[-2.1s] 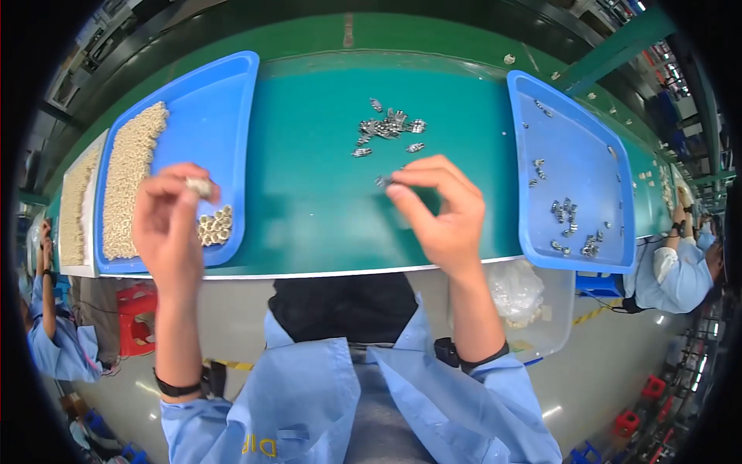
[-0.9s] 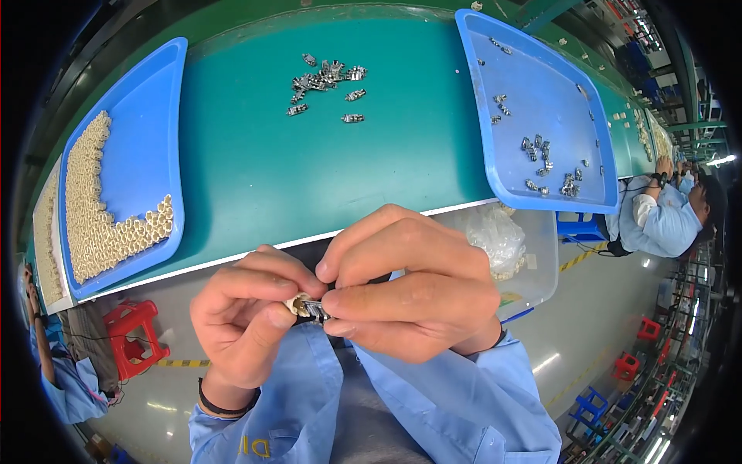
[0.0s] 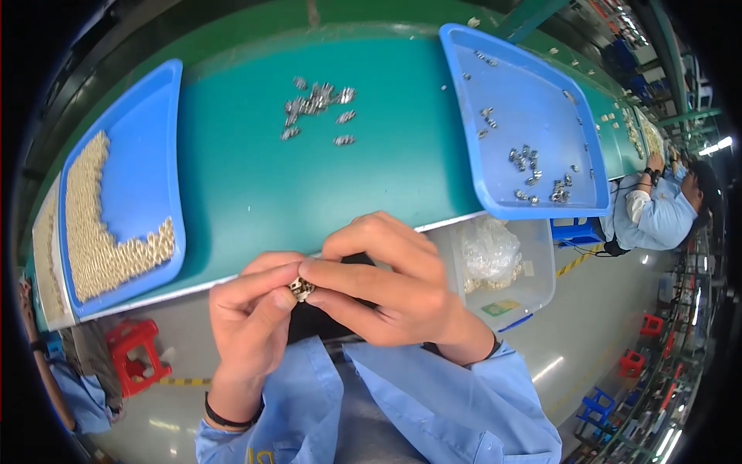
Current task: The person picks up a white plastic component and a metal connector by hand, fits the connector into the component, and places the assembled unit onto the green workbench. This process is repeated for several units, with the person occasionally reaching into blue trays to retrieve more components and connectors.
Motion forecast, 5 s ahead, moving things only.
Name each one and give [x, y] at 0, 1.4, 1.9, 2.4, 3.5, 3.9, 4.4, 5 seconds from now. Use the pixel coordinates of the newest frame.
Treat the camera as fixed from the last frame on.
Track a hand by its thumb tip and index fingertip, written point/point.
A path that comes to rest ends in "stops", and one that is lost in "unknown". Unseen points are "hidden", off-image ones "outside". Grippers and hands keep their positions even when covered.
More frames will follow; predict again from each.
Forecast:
white plastic component: [300, 289] [401, 4] [401, 4] [401, 4] hidden hidden hidden hidden
white plastic component: hidden hidden hidden hidden [96, 240] [113, 300] [170, 321] [177, 318]
metal connector: [343, 140] [347, 152] [353, 154] [390, 137] [399, 119] [245, 210] [170, 323] [179, 321]
left hand: [289, 300]/[290, 271] [376, 10]/outside [80, 198]/[75, 194] [101, 178]/[103, 172] [102, 254]/[97, 242] [125, 312]/[104, 294] [168, 335]/[159, 303] [166, 326]/[167, 306]
right hand: [315, 300]/[307, 277] [360, 161]/[356, 151] [362, 159]/[357, 148] [395, 145]/[393, 138] [401, 129]/[401, 119] [239, 224]/[225, 211] [188, 322]/[163, 326] [210, 316]/[176, 322]

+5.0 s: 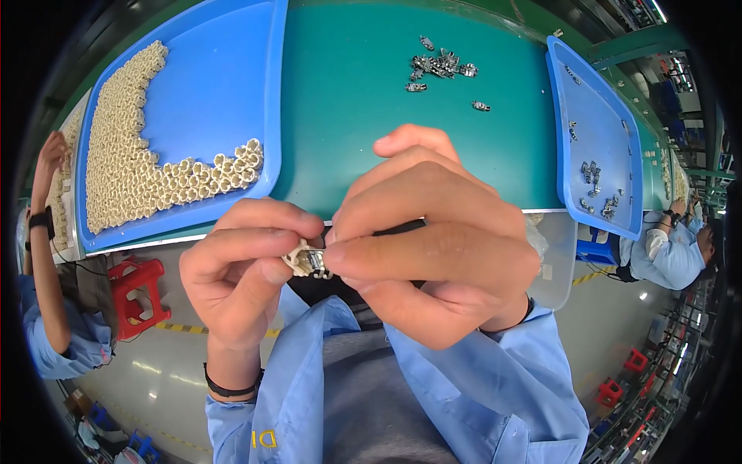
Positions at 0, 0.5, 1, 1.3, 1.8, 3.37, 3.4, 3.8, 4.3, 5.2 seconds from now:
white plastic component: [301, 259] [304, 234] [323, 243] [328, 245] [331, 247] [523, 18] [524, 18] [556, 12] hidden hidden
metal connector: [318, 262] [329, 251] [340, 240] [344, 243] [344, 242] hidden hidden hidden hidden hidden
metal connector: [480, 106] [480, 106] [480, 106] [480, 106] [480, 106] hidden hidden hidden hidden [500, 126]
left hand: [277, 268]/[289, 241] [291, 255]/[298, 211] [301, 263]/[315, 218] [310, 266]/[321, 225] [316, 267]/[328, 226] [523, 29]/[523, 23] [522, 27]/[522, 18] [548, 24]/[543, 4] [219, 121]/[206, 109] [172, 108]/[170, 94]
right hand: [361, 260]/[341, 263] [353, 240]/[336, 239] [377, 237]/[367, 238] [380, 241]/[372, 242] [379, 244]/[373, 244] [461, 135]/[461, 105] [460, 134]/[460, 106] [486, 133]/[480, 118] [501, 121]/[499, 112] [507, 134]/[504, 125]

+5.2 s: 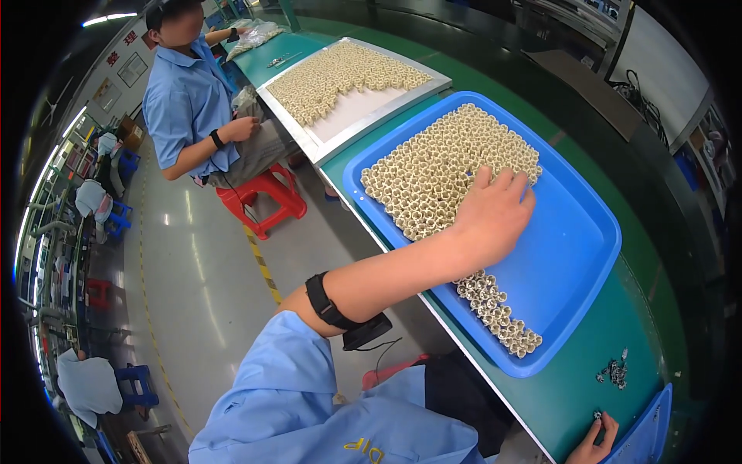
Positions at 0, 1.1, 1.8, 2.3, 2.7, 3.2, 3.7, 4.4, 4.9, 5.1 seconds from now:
white plastic component: hidden hidden [566, 383] [547, 405] [538, 411] [534, 422] [546, 420] [543, 415] [632, 388] [667, 368]
metal connector: [598, 415] [597, 411] [591, 411] [574, 431] [578, 442] [562, 440] [556, 428] [546, 418] hidden hidden
left hand: [507, 217]/[514, 206] [501, 194]/[514, 187] [555, 384]/[579, 375] [541, 413]/[566, 399] [532, 422]/[557, 407] [530, 427]/[553, 419] [533, 419]/[554, 411] [528, 421]/[550, 408] [557, 387]/[580, 378] [634, 319]/[644, 309]
right hand: [596, 422]/[599, 416] [597, 418]/[601, 413] [593, 422]/[598, 416] [570, 436]/[582, 434] [558, 439]/[570, 441] [555, 443]/[566, 440] [554, 437]/[563, 433] [542, 422]/[550, 414] [575, 402]/[604, 382] [564, 383]/[590, 367]

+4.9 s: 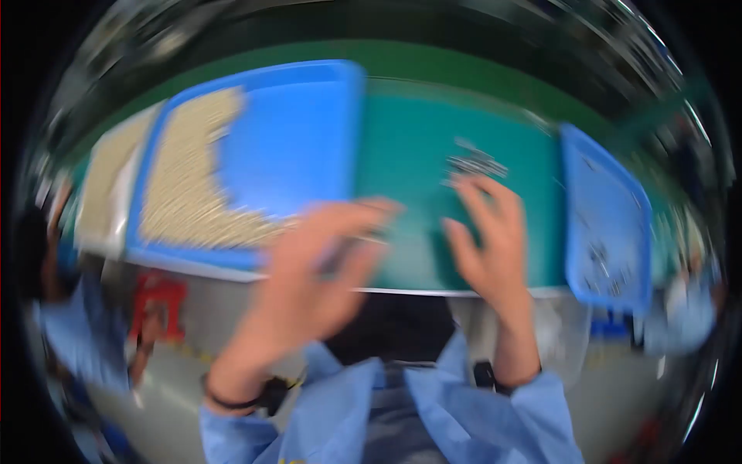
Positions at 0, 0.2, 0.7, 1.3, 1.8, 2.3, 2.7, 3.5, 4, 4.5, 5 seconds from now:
white plastic component: [455, 166] [478, 102] [556, 106] [577, 125] [577, 125] hidden hidden hidden hidden hidden hidden
white plastic component: hidden hidden hidden hidden hidden hidden hidden [296, 242] [197, 276] [186, 305] [210, 324]
metal connector: hidden hidden hidden hidden [471, 225] [469, 215] hidden hidden hidden [271, 279] [209, 326]
left hand: [376, 246]/[386, 216] [399, 108]/[403, 89] [540, 104]/[539, 98] [518, 66]/[510, 55] [213, 130]/[213, 122] [220, 137]/[220, 128] [205, 136]/[204, 126] [285, 257]/[296, 220] [187, 292]/[187, 264] [177, 312]/[184, 283] [200, 324]/[215, 295]
right hand: [458, 229]/[462, 186] [436, 222]/[444, 186] [443, 226]/[447, 213] [460, 230]/[464, 220] [468, 226]/[469, 223] [479, 218]/[476, 216] [458, 219]/[454, 208] [460, 222]/[453, 209] [468, 209]/[462, 198] [295, 264]/[272, 262] [240, 326]/[222, 331]

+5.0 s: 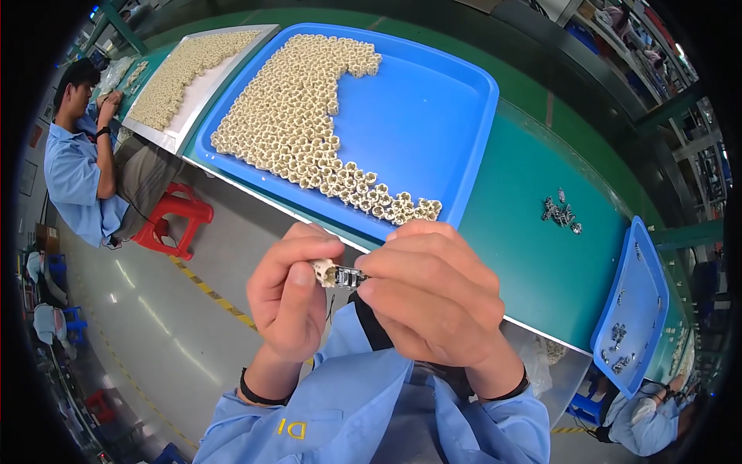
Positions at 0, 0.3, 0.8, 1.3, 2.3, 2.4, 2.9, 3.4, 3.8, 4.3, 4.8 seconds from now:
white plastic component: [323, 273] [336, 271] [371, 264] [531, 275] [631, 198] [635, 194] [635, 194] hidden hidden hidden hidden
metal connector: [349, 276] [357, 273] [373, 266] hidden hidden hidden hidden hidden hidden hidden hidden
white plastic component: hidden hidden hidden hidden hidden hidden hidden [336, 105] [345, 145] [386, 214] [407, 226]
metal connector: hidden hidden hidden hidden hidden hidden hidden hidden [561, 223] [549, 235] [529, 254]
left hand: [300, 268]/[334, 241] [313, 270]/[345, 243] [346, 264]/[363, 229] [505, 275]/[510, 252] [500, 318]/[511, 299] [459, 291]/[474, 277] [333, 110]/[323, 102] [335, 107]/[327, 98] [340, 154]/[343, 137] [380, 231]/[385, 198] [401, 247]/[406, 215]
right hand: [360, 285]/[364, 286] [372, 286]/[374, 286] [380, 270]/[381, 246] [535, 284]/[538, 263] [616, 201]/[620, 181] [586, 222]/[589, 201] [561, 230]/[565, 219] [564, 232]/[565, 224] [565, 235]/[566, 227] [511, 247]/[514, 241] [506, 244]/[506, 236]

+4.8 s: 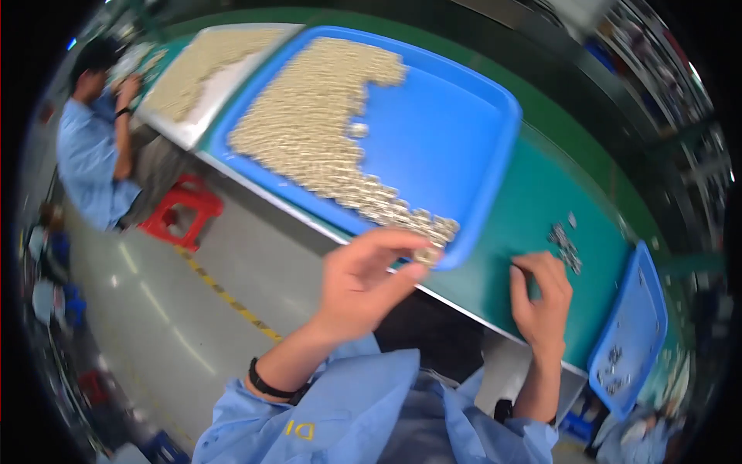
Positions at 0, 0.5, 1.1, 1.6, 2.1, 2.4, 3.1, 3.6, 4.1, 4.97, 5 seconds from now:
white plastic component: [427, 255] [477, 304] [480, 315] [480, 322] [481, 326] [481, 329] [482, 332] [488, 330] [490, 336] [495, 335] [496, 333]
metal connector: [542, 287] [508, 320] [508, 328] [498, 325] [497, 326] [498, 330] [500, 333] [500, 330] [515, 340] [499, 336] [499, 333]
left hand: [419, 275]/[427, 245] [460, 309]/[477, 287] [466, 324]/[480, 302] [468, 328]/[483, 308] [468, 332]/[484, 312] [469, 335]/[486, 315] [472, 339]/[489, 318] [474, 338]/[496, 315] stops
right hand: [519, 272]/[520, 264] [501, 334]/[521, 313] [502, 338]/[526, 322] [498, 325]/[516, 321] [495, 327]/[518, 328] [495, 335]/[518, 333] [492, 343]/[515, 336] [495, 335]/[514, 329] [512, 345]/[529, 336] [495, 341]/[516, 333] [495, 339]/[516, 332]

